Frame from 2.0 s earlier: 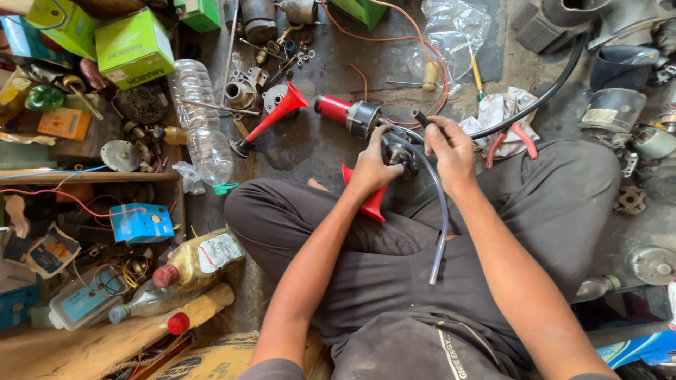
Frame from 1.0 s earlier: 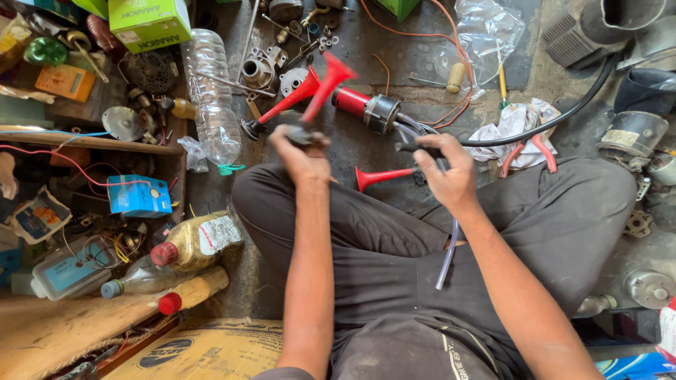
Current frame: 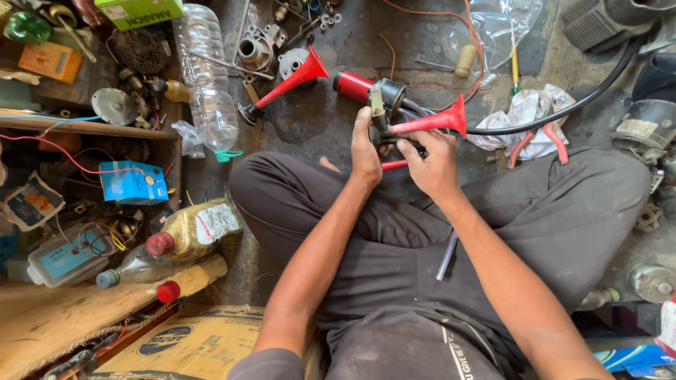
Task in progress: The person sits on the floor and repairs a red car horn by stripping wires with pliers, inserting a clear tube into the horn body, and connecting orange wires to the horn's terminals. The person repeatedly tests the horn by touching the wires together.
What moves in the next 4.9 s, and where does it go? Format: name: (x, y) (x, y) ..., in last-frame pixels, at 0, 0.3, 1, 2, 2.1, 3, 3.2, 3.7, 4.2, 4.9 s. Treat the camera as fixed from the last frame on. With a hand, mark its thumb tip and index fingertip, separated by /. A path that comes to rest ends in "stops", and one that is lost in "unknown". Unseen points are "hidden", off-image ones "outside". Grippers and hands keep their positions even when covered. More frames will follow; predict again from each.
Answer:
short red horn trumpet: (425, 123) (413, 127) (403, 130) (391, 133) stops
medium red horn trumpet: (393, 166) (393, 166) (393, 166) (381, 149) (398, 184) (398, 225) (398, 224) (407, 228) (421, 227) (403, 202)
short black hose: (417, 146) (410, 150) (462, 152) stops
clear plastic tube: (450, 248) (450, 248) (457, 204) (490, 191) (487, 188) (433, 149) (430, 154) (433, 151) (435, 153) (448, 222)
long black hose: (560, 114) (560, 114) (560, 114) (560, 114) (560, 114) (560, 114) (560, 114) (560, 114) (560, 114) (537, 120)
left hand: (363, 114)/(379, 119) (355, 119)/(366, 120) (368, 148)/(345, 126) (431, 164)/(432, 138) (445, 179)/(442, 152) (365, 150)/(384, 146) (378, 154)/(391, 145) (400, 170)/(405, 160) (412, 176)/(415, 169) (339, 129)/(327, 118)
right hand: (400, 144)/(403, 134) (384, 150)/(384, 135) (477, 256)/(448, 245) (527, 186)/(518, 173) (536, 183)/(528, 171) (413, 188)/(414, 179) (417, 191)/(416, 183) (416, 195)/(412, 189) (416, 190)/(415, 185) (589, 81)/(601, 79)

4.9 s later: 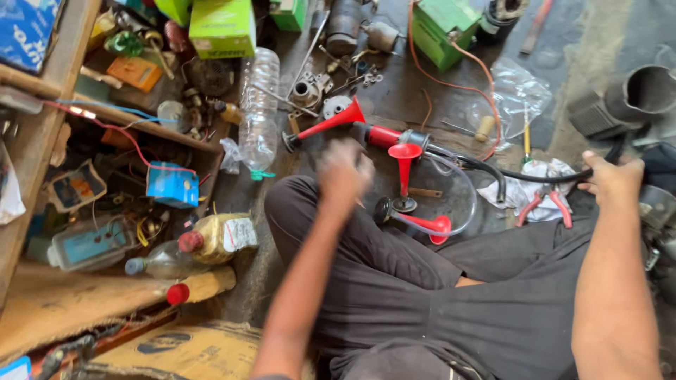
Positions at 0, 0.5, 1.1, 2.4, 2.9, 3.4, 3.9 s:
long red horn trumpet: (327, 122) (338, 119) (340, 138) (294, 174) (364, 295) (437, 309) (458, 315)
long black hose: (544, 179) (523, 194) (508, 200) (522, 240) (518, 238) (490, 224) (474, 241)
left hand: (366, 158)/(357, 147) (310, 138)/(305, 130) (333, 186)/(319, 177) (220, 192)/(220, 183) (327, 216)/(335, 218) (402, 217)/(405, 236) (430, 234)/(429, 245)
right hand: (592, 151)/(602, 150) (609, 208)/(609, 187) (486, 238)/(489, 218) (639, 284)/(614, 271) (613, 286)/(594, 268) (480, 272)/(480, 255) (456, 282)/(452, 270)

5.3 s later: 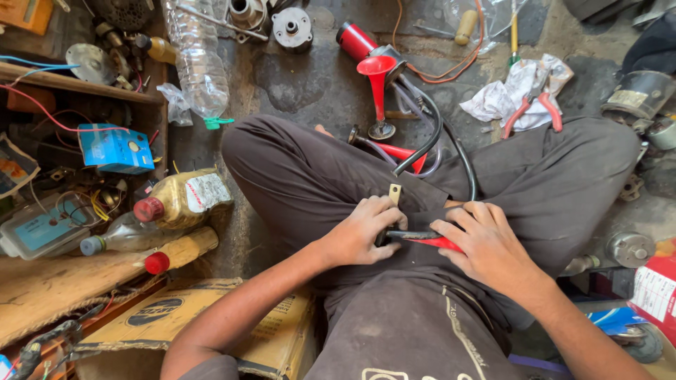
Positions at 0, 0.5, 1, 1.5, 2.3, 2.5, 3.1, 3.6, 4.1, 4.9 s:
short red horn trumpet: (378, 90) (378, 90) (376, 78) (407, 64) (412, 41) (415, 41) (408, 67) (381, 65) stops
long red horn trumpet: (438, 243) (470, 198) (466, 167) stops
red and black horn compressor: (365, 49) (365, 49) (365, 49) (365, 49) (365, 49) (365, 49) (365, 49) (365, 49) (371, 40) outside
short black hose: (436, 127) (436, 127) (436, 127) (417, 79) (391, 65) (390, 68) (424, 91) stops
long black hose: (471, 179) (521, 133) (492, 99) stops
orange wire: (478, 32) (478, 32) (478, 32) (478, 32) (478, 32) (478, 32) (478, 32) (478, 32) (478, 32) outside
left hand: (394, 245)/(400, 226) (407, 195)/(404, 175) (387, 138)/(372, 110) (389, 111)/(372, 75) (380, 87)/(380, 66) (385, 91)/(380, 65) (371, 107)/(374, 86) (352, 64)/(341, 54) (363, 14)/(331, 31) outside
right hand: (442, 252)/(435, 220) (458, 180)/(453, 160) (455, 152)/(435, 136) (425, 106)/(425, 88) (408, 81)/(400, 67) (407, 81)/(398, 68) (470, 89)/(471, 68) (577, 147)/(586, 131) (520, 108)/(523, 90) (504, 39)/(495, 35)

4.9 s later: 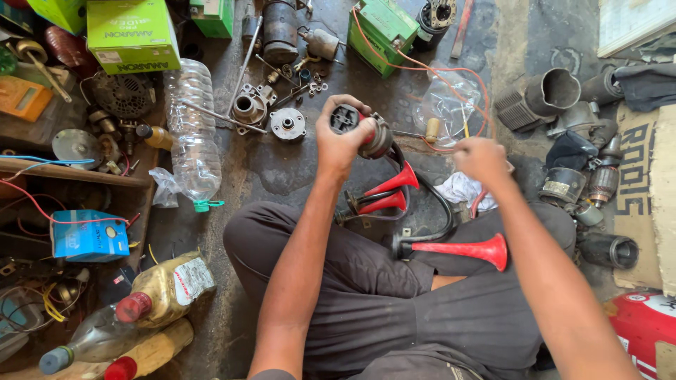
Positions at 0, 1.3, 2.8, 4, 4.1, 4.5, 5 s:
red and black horn compressor: (361, 129) (412, 170) (421, 176) (419, 180) (418, 180) (420, 176) (412, 163)
orange wire: (481, 84) (453, 100) (467, 96) (461, 103) (460, 103) (465, 105) (452, 112)
left hand: (371, 124)/(357, 107) (441, 174)/(423, 150) (447, 185)/(426, 147) (443, 188)/(420, 163) (442, 189)/(420, 165) (443, 183)/(422, 164) (434, 164)/(404, 154)
right hand: (460, 153)/(453, 150) (560, 196)/(541, 201) (437, 171)/(444, 160) (429, 181)/(435, 174) (431, 182)/(436, 175) (446, 176)/(448, 167) (466, 151)/(465, 144)

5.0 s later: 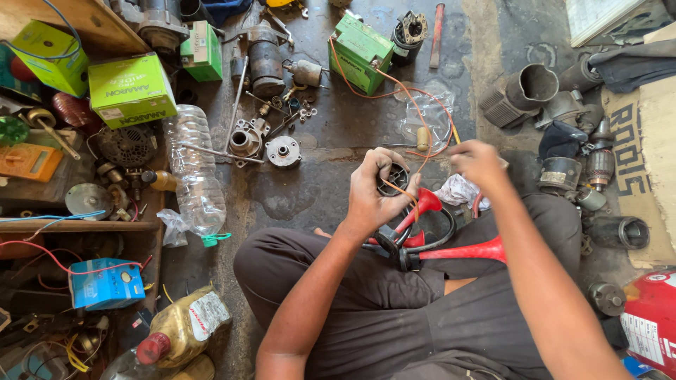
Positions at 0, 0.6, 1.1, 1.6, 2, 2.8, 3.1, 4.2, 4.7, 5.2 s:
orange wire: (425, 127) (418, 124) (413, 115) (418, 121) (416, 124) stops
orange wire: (386, 95) (382, 95) (375, 104) (335, 150) (340, 151) (353, 150) (349, 151) (352, 150) (353, 148) (343, 149)
right hand: (451, 158)/(450, 151) (421, 165)/(422, 156) (429, 154)/(433, 152) (454, 180)/(453, 170) (417, 180)/(416, 171) (417, 181)/(417, 172) (419, 182)/(419, 174) (415, 183)/(416, 173) (414, 183)/(415, 172) (433, 171)/(436, 165)

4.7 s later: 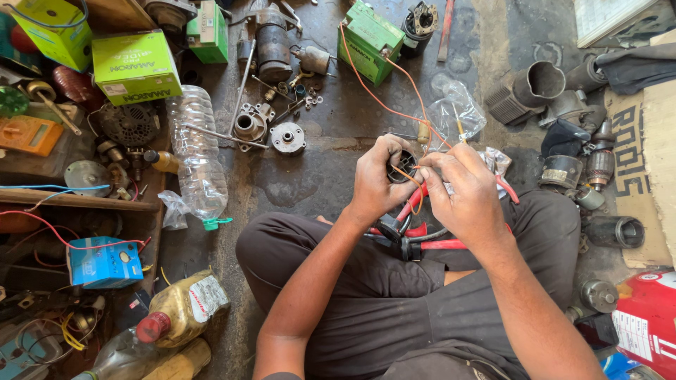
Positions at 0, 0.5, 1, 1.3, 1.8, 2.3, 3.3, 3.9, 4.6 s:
right hand: (423, 172)/(425, 161) (443, 160)/(446, 154) (425, 171)/(427, 163) (423, 172)/(425, 163) (424, 171)/(425, 163) (426, 170)/(426, 163) (422, 172)/(424, 162) stops

